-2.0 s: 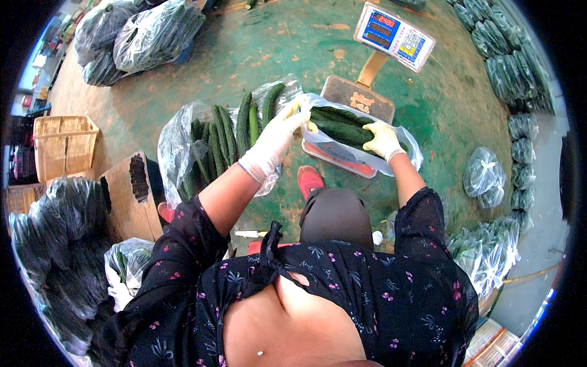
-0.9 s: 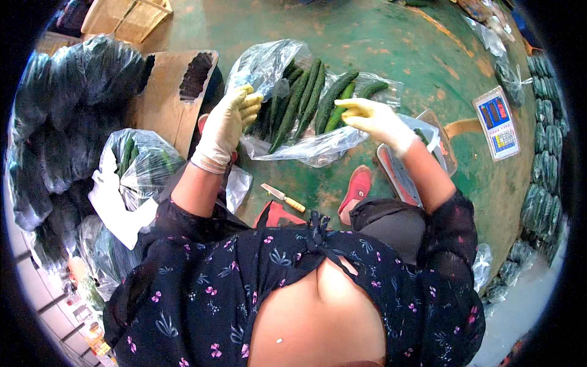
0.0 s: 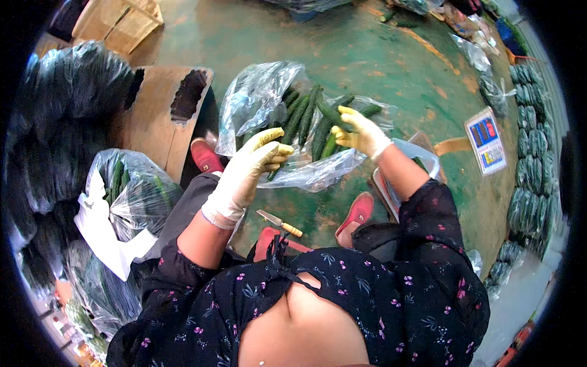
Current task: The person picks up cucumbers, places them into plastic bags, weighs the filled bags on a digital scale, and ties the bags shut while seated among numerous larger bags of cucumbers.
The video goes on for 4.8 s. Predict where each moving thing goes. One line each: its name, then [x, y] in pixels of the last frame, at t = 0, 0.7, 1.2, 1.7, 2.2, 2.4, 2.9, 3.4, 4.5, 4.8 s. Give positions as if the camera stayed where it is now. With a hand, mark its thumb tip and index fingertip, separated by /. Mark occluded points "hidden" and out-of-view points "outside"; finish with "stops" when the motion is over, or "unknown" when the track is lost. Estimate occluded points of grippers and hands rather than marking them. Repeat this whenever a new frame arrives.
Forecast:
translucent plastic bag of cucumbers: [415, 167] [418, 189] [414, 189] [419, 189] [423, 198] [415, 189] [428, 199] [426, 190] stops
dark green cucumber: [332, 114] [452, 216] [421, 168] [425, 170] [444, 193] hidden hidden hidden hidden hidden
long dark green cucumber: hidden hidden hidden hidden hidden hidden hidden [312, 141] [303, 123] [395, 89]
left hand: [273, 141]/[280, 133] [429, 173]/[422, 165] [433, 163]/[435, 163] [433, 161]/[432, 158] [431, 194]/[414, 169] [416, 178]/[407, 175] [425, 182]/[418, 167] [251, 106]/[257, 107] [234, 131]/[253, 120] [307, 137]/[308, 129]
right hand: [344, 116]/[340, 110] [431, 212]/[439, 200] [424, 184]/[431, 175] [420, 196]/[430, 186] [434, 232]/[459, 228] [441, 219]/[446, 215] [453, 226]/[464, 215] [368, 153]/[359, 142] [303, 148]/[298, 153] [398, 125]/[366, 132]

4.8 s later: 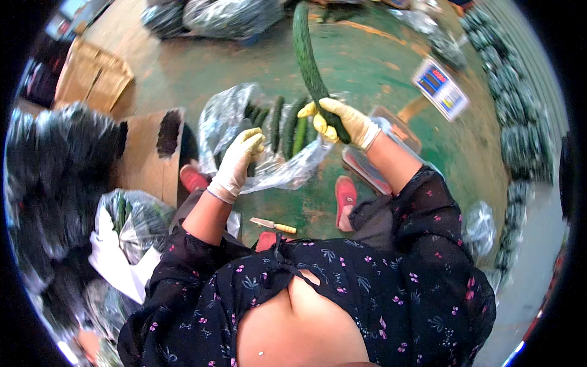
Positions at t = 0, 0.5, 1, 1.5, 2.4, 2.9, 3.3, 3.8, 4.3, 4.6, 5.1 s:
translucent plastic bag of cucumbers: [394, 151] [401, 160] [396, 156] [403, 157] [413, 157] [417, 159] [445, 156] [416, 152] [402, 154] [397, 157] [396, 156]
long dark green cucumber: [310, 72] [475, 133] [376, 139] hidden hidden hidden hidden hidden hidden hidden hidden
slender curved cucumber: hidden hidden hidden [417, 145] [295, 130] [297, 120] stops
left hand: [259, 135]/[262, 130] [372, 135]/[364, 132] [381, 115]/[386, 117] [377, 121]/[379, 120] [284, 118]/[291, 126] [389, 139]/[383, 133] [407, 129]/[403, 143] [391, 186]/[392, 185] [394, 184]/[395, 184] [390, 162]/[389, 165] [393, 163]/[390, 166]
right hand: [323, 98]/[303, 115] [431, 156]/[431, 136] [387, 156]/[381, 149] [427, 175]/[432, 165] [402, 163]/[404, 147] [425, 182]/[437, 175] [434, 174]/[434, 159] [413, 180]/[406, 164] [403, 180]/[408, 155] [400, 182]/[409, 167] [394, 184]/[394, 186]

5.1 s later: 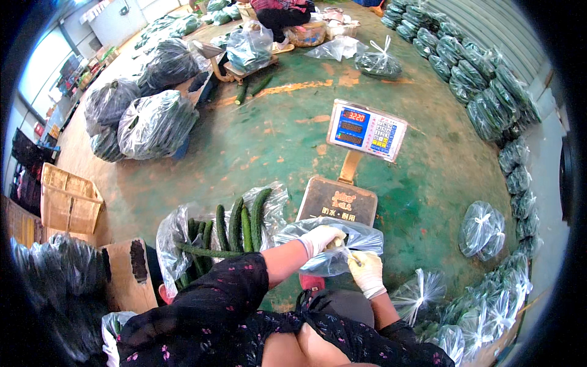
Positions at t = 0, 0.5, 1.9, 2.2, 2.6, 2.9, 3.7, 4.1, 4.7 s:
left hand: [346, 237]/[344, 242] [347, 244]/[351, 246] [342, 242]/[341, 245] [330, 232]/[332, 237] [335, 239]/[330, 238] [337, 235]/[332, 234] [346, 241]/[337, 247] [340, 230]/[337, 239] [334, 230]/[335, 232]
right hand: [353, 260]/[356, 260] [352, 246]/[350, 235] [340, 251]/[346, 252] [341, 255]/[347, 256] [341, 253]/[344, 256] [340, 254]/[350, 255] [346, 249]/[352, 247] [348, 254]/[354, 254] [351, 262]/[354, 262]

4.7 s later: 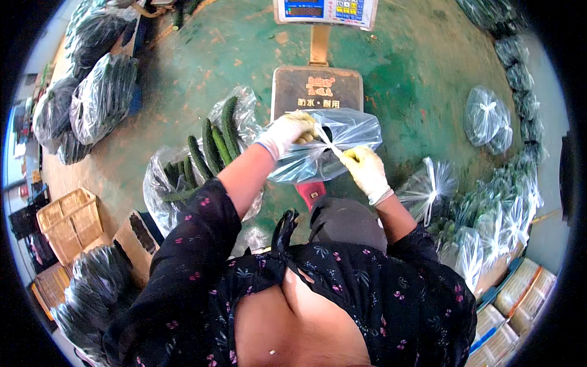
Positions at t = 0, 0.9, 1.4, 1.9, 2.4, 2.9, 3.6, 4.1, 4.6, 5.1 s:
translucent plastic bag of cucumbers: [323, 145] [317, 143] [363, 148] [458, 103] stops
folded white plastic bags: hidden hidden hidden hidden hidden [240, 321] [240, 321] [235, 284] [250, 268] [219, 279]
left hand: [314, 123]/[316, 125] [254, 181]/[257, 186] [256, 196]/[259, 199] [242, 207]/[246, 208] [204, 244]/[203, 232] [193, 301]/[194, 297] [254, 286]/[258, 286] [245, 292]/[229, 295] [264, 300]/[265, 298] [214, 324]/[209, 317]
right hand: [342, 159]/[347, 158] [308, 156]/[313, 154] [378, 140]/[375, 139] [463, 97]/[464, 96] [363, 128]/[365, 117] [228, 172]/[215, 155] [295, 210]/[289, 197] [289, 211]/[280, 198] [267, 235]/[261, 219] [256, 239]/[247, 225]

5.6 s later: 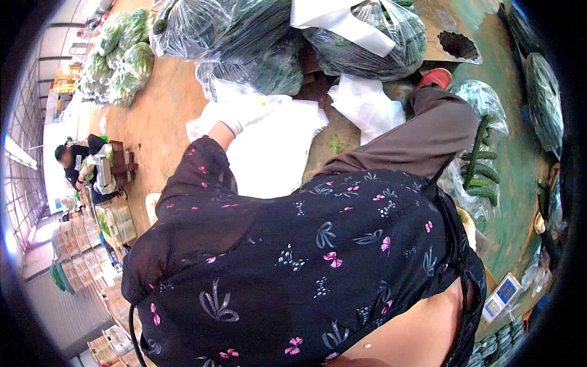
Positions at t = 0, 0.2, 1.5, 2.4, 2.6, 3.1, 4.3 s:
clear plastic bag: [248, 115] [243, 112] [452, 120] [459, 208] [436, 196] [457, 194] [465, 186]
left hand: [281, 110]/[261, 114] [291, 105]/[281, 106] [296, 6]/[299, 2] [443, 201]/[440, 199] [474, 183]/[458, 190] [467, 176]/[462, 180] [468, 155]/[464, 161]
right hand: [452, 218]/[453, 209] [455, 214]/[457, 207] [489, 197]/[491, 186] [467, 239]/[494, 227] [411, 214]/[412, 210] [463, 173]/[469, 170] [463, 186]/[464, 197]

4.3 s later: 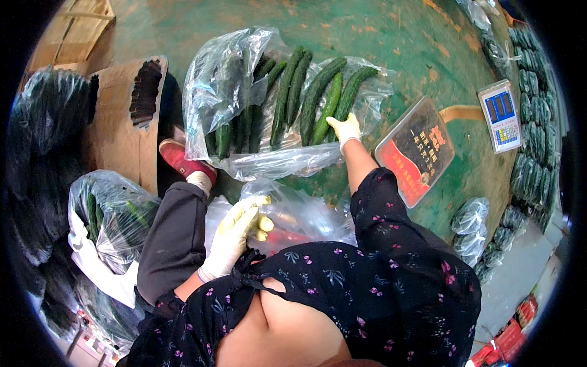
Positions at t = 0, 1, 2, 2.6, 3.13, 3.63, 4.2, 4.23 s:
thick curved dark cucumber: [349, 96] [364, 195] [359, 165] [297, 201] stops
pair of cucumbers, one dark and one light green: [322, 99] [322, 99] [322, 99] [322, 99] [328, 88] [397, 69] [359, 290] [353, 291]
clear plastic bag: [298, 216] [306, 235] [283, 265] [301, 228] [273, 203] [309, 232] [290, 240] [291, 242]
left hand: [252, 207]/[264, 200] [243, 199]/[257, 173] [200, 218]/[244, 190] [251, 244]/[267, 207] [229, 234]/[246, 192] [242, 239]/[262, 195] [209, 207]/[233, 179] [215, 211]/[240, 185]
right hand: [331, 117]/[348, 115] [330, 228]/[319, 189] [287, 218]/[283, 186] [317, 151]/[300, 148] [307, 131]/[329, 111] [397, 89]/[385, 67] [413, 321]/[389, 279] [403, 318]/[379, 277]

